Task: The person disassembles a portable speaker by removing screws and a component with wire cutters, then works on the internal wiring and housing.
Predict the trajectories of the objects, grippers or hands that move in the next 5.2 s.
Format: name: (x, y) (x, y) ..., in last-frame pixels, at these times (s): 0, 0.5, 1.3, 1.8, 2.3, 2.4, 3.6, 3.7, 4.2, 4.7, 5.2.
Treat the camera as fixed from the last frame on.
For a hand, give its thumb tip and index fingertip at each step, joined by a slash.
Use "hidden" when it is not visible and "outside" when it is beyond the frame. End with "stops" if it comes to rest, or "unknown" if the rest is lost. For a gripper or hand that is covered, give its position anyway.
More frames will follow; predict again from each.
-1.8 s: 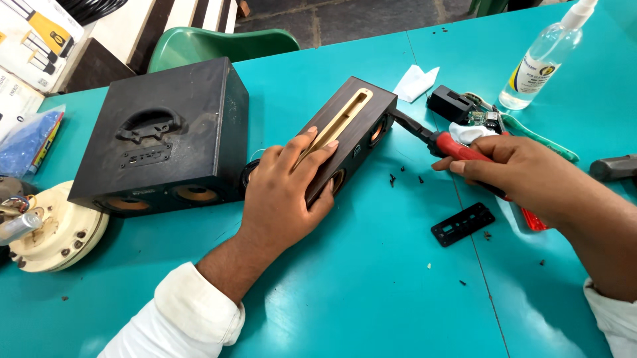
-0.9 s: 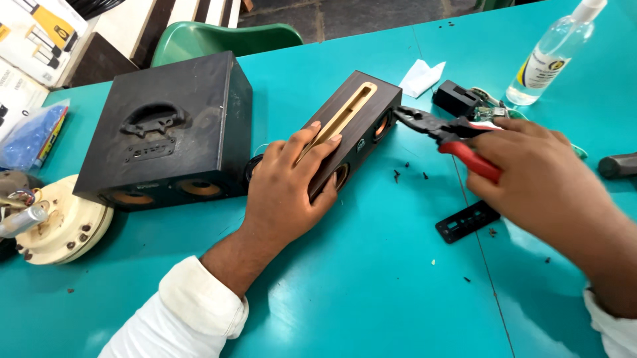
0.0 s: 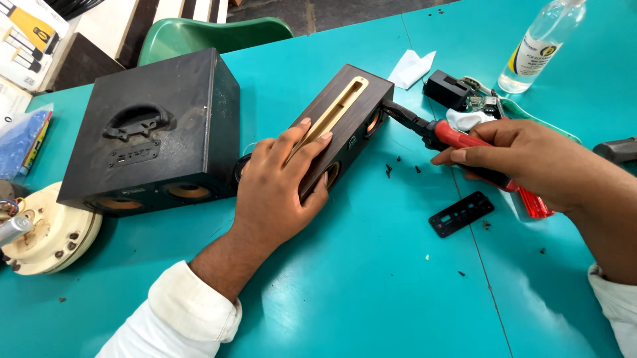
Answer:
red-handled pliers: (444, 136) (433, 118) (444, 136) (437, 126) (439, 141) (441, 136) (448, 132) (445, 134) (440, 135) stops
right hand: (449, 153)/(450, 165) (454, 155)/(462, 143) (451, 152)/(449, 166) (458, 164)/(472, 155) (448, 157)/(445, 169) (449, 153)/(441, 168) (465, 161)/(463, 158) (462, 161)/(460, 166) (454, 149)/(449, 165) (461, 172)/(475, 163) (449, 154)/(442, 164)

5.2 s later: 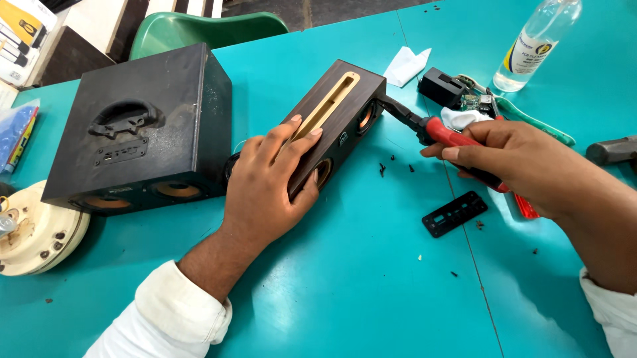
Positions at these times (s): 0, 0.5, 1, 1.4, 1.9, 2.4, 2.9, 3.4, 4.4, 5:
red-handled pliers: (434, 130) (434, 132) (440, 129) (430, 136) (434, 133) (438, 117) (430, 136) (428, 127) (429, 137) (440, 132)
right hand: (443, 152)/(436, 162) (442, 153)/(438, 163) (456, 168)/(467, 160) (447, 160)/(438, 166) (445, 145)/(438, 161) (452, 165)/(468, 154) (442, 159)/(444, 165) (445, 168)/(455, 154) (438, 160)/(432, 160) (454, 164)/(461, 152)

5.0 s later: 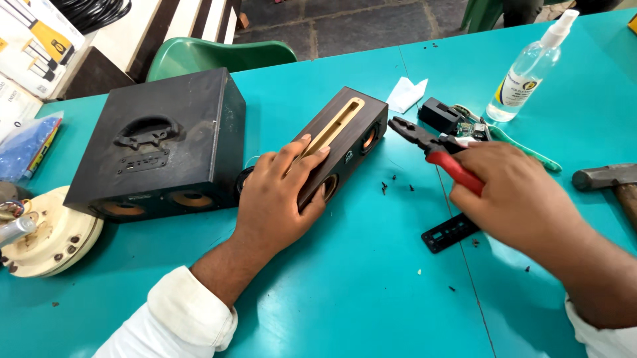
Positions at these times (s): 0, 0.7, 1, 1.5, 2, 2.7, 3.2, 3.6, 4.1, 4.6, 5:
red-handled pliers: (442, 152) (447, 155) (434, 145) (488, 166) stops
right hand: (454, 182)/(460, 172) (448, 190)/(471, 177) (431, 151)/(446, 147) (389, 128)/(386, 148) (390, 138)/(390, 140) (392, 134)/(389, 140) (390, 135)/(391, 140) (403, 154)/(401, 148) (392, 133)/(389, 142) (394, 139)/(395, 132) (393, 133)/(387, 142)

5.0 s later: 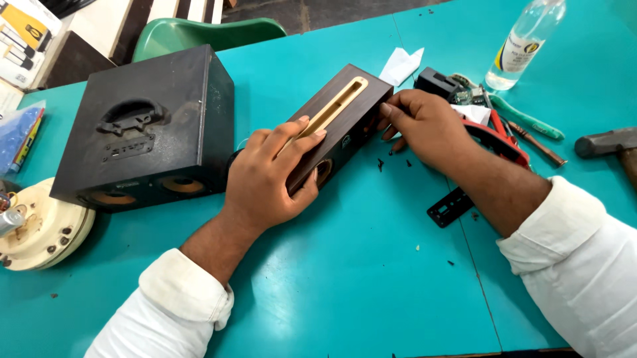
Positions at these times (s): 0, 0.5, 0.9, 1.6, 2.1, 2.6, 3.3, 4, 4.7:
red-handled pliers: (478, 130) (478, 130) (478, 130) (478, 130) (478, 130) (478, 130) (478, 130) (478, 130) (450, 94)
small black screw: hidden hidden hidden hidden hidden hidden (381, 111) (385, 150) (385, 150)
right hand: (382, 107)/(377, 117) (382, 113)/(391, 109) (383, 108)/(383, 113) (385, 115)/(389, 108) (389, 116)/(393, 111) (388, 116)/(396, 113) (387, 119)/(401, 116) (422, 101)/(437, 99) (457, 115)/(476, 108)

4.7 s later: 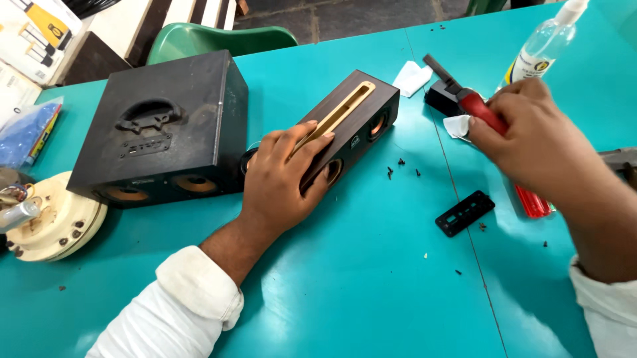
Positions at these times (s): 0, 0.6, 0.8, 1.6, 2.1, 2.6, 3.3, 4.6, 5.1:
red-handled pliers: (474, 103) (420, 161) (420, 157) (421, 157) (426, 148) (419, 157) stops
right hand: (472, 126)/(490, 119) (443, 168)/(429, 171) (441, 163)/(427, 175) (426, 172)/(426, 181) (431, 177)/(432, 175) (432, 166)/(425, 184) (439, 160)/(434, 176) (432, 170)/(422, 179) (449, 161)/(434, 183)

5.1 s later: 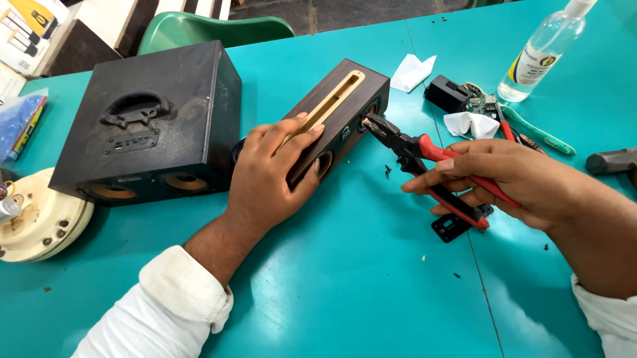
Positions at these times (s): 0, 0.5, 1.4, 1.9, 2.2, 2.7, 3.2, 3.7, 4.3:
red-handled pliers: (418, 155) (417, 155) (419, 151) (420, 153) (419, 153) (417, 143) (423, 149) (420, 149) (408, 143)
right hand: (447, 158)/(432, 181) (438, 157)/(429, 180) (437, 161)/(429, 180) (440, 152)/(428, 179) (436, 159)/(427, 177) (432, 184)/(444, 168) (431, 163)/(430, 180) (428, 160)/(420, 181) (424, 180)/(431, 169)

